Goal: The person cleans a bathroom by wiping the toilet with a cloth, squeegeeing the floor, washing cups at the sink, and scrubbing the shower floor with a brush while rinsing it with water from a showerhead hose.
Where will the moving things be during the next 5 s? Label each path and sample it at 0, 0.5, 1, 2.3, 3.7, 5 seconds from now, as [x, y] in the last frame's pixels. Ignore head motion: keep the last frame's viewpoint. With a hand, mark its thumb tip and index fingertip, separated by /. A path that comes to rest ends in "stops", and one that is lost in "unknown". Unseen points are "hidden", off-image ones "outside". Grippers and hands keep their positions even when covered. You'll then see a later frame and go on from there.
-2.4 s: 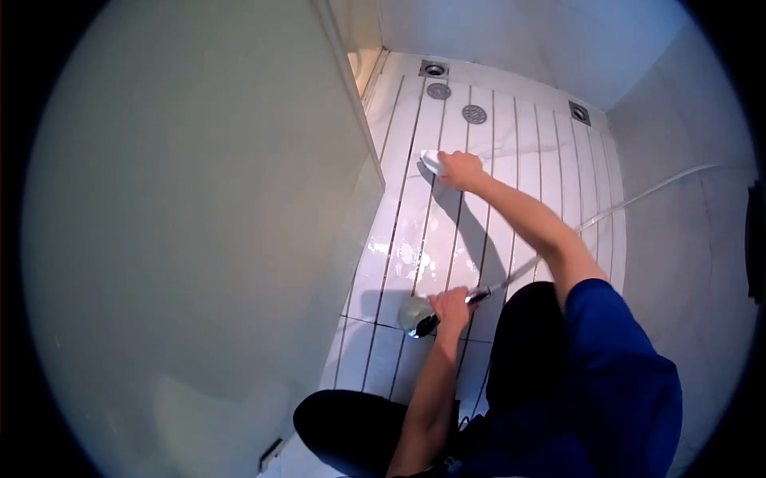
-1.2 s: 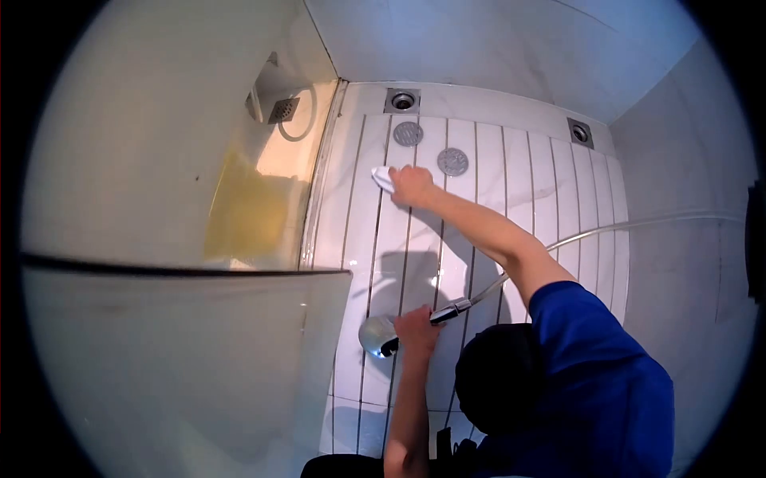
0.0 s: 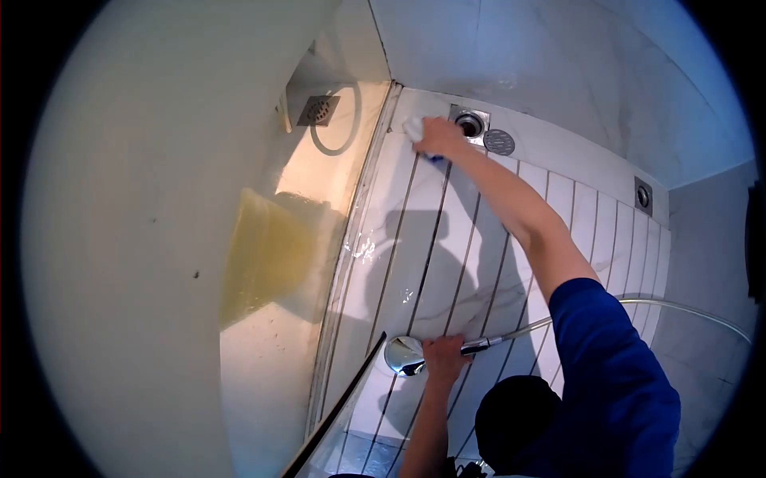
white scrub brush with blue bristles: [420, 135] [424, 98] [456, 223] [453, 375] [539, 227] [511, 268]
chrome handheld showerhead with hose: [412, 355] [411, 354] [412, 353] [433, 411] [434, 413] [442, 408]
round slotted metal drain cover: [518, 217] [518, 217] [518, 217] [518, 217] [508, 217] [450, 195]
left hand: [470, 359]/[460, 348] [469, 355]/[461, 346] [469, 357]/[461, 346] [479, 404]/[477, 403] [487, 409]/[475, 405] [498, 407]/[486, 402]
right hand: [420, 151]/[425, 134] [424, 111]/[430, 98] [468, 245]/[458, 211] [465, 358]/[451, 336] [533, 225]/[531, 229] [528, 267]/[519, 253]

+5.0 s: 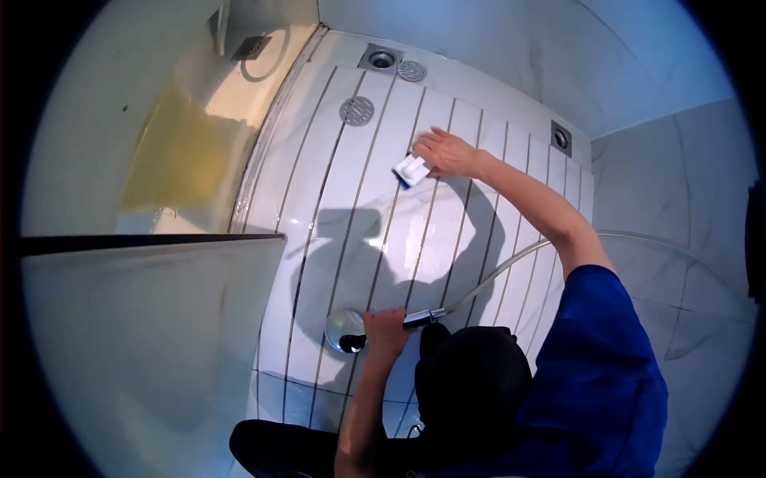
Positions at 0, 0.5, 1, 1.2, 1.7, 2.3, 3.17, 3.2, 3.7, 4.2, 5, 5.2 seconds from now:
white scrub brush with blue bristles: [414, 168] [410, 159] [414, 146] [427, 83] [431, 169] [458, 130] [482, 201] [485, 166] [510, 161] [534, 159] [534, 229] [561, 142]
chrome handheld showerhead with hose: [354, 330] [356, 324] [348, 275] [348, 275] [348, 276] [349, 276] [351, 275] [352, 275] [353, 274] [353, 273] [355, 275] [360, 273]
left hand: [417, 329]/[402, 322] [425, 323]/[408, 313] [412, 288]/[401, 277] [412, 286]/[402, 276] [412, 285]/[398, 275] [413, 289]/[400, 279] [414, 288]/[401, 277] [414, 289]/[401, 277] [413, 286]/[400, 280] [415, 289]/[401, 279] [409, 284]/[402, 283] [404, 287]/[403, 286]
right hand: [432, 169]/[421, 153] [406, 249]/[397, 235] [422, 138]/[422, 112] [427, 102]/[433, 86] [432, 162]/[436, 126] [463, 151]/[468, 129] [480, 212]/[489, 176] [484, 180]/[496, 151] [507, 174]/[522, 153] [530, 161]/[547, 153] [534, 229]/[552, 208] [551, 156]/[567, 152]

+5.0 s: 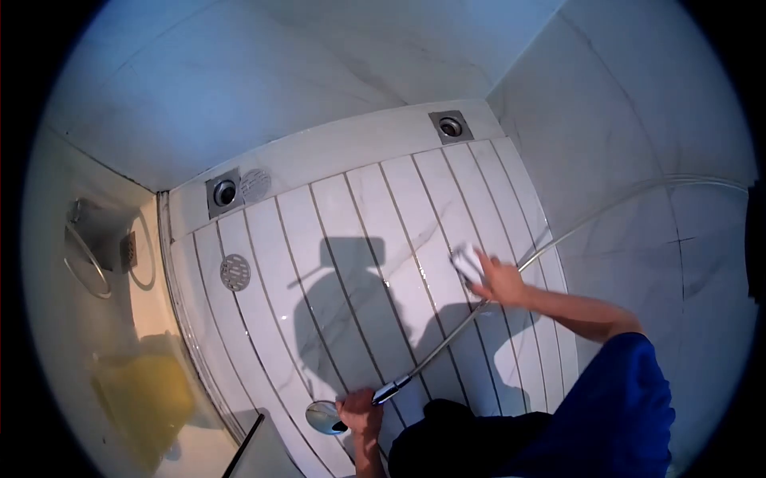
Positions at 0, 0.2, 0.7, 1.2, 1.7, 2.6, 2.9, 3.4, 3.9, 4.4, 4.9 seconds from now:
white scrub brush with blue bristles: [469, 266] [450, 142] [479, 146] [488, 170] [445, 239] [479, 311] [398, 441] [499, 419] [480, 363] [508, 325] [524, 288]
chrome handheld showerhead with hose: [332, 416] [334, 414] [334, 414] [333, 415] [334, 424] [330, 450] [331, 466] [351, 470] [349, 463] [352, 463] [357, 463]
left hand: [379, 393]/[372, 398] [377, 399]/[375, 401] [378, 406]/[375, 404] [378, 403]/[374, 403] [380, 411]/[373, 413] [379, 428]/[362, 428] [374, 436]/[354, 439] [384, 440]/[362, 444] [383, 428]/[356, 432] [385, 428]/[358, 435] [386, 429]/[361, 436]
right hand: [469, 267]/[477, 229] [447, 166]/[464, 146] [474, 162]/[493, 148] [484, 193]/[504, 171] [449, 267]/[465, 238] [462, 330]/[488, 306] [399, 466]/[419, 433] [492, 434]/[509, 415] [483, 385]/[493, 363] [507, 350]/[521, 327] [523, 314]/[538, 292]

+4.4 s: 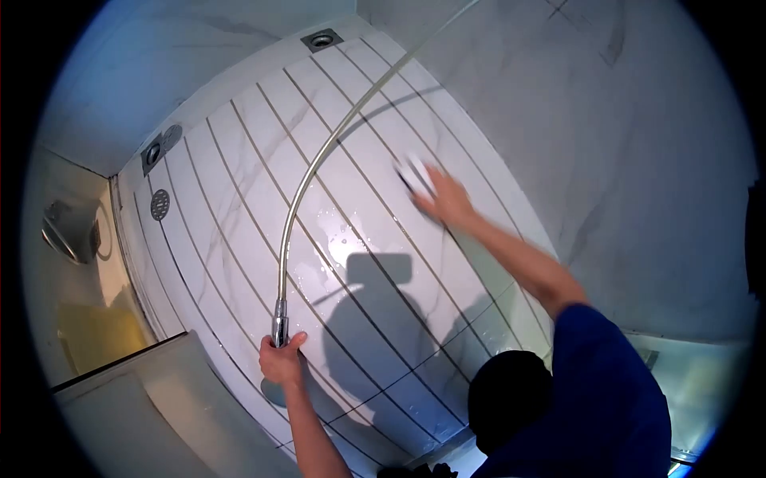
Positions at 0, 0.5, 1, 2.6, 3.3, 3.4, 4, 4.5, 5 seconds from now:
white scrub brush with blue bristles: [418, 179] [427, 138] [443, 110] [464, 230] stops
chrome handheld showerhead with hose: [276, 386] [279, 384] [279, 377] [278, 325] [355, 378] [364, 382] [301, 408] [308, 414] outside
left hand: [306, 335]/[280, 348] [307, 336]/[281, 348] [305, 335]/[280, 345] [303, 329]/[281, 335] [425, 372]/[427, 369] [436, 377]/[441, 376] [291, 404]/[271, 371] [270, 404]/[281, 395] [315, 406]/[324, 403]
right hand: [424, 206]/[431, 174] [435, 165]/[445, 138] [438, 124]/[452, 103] unknown

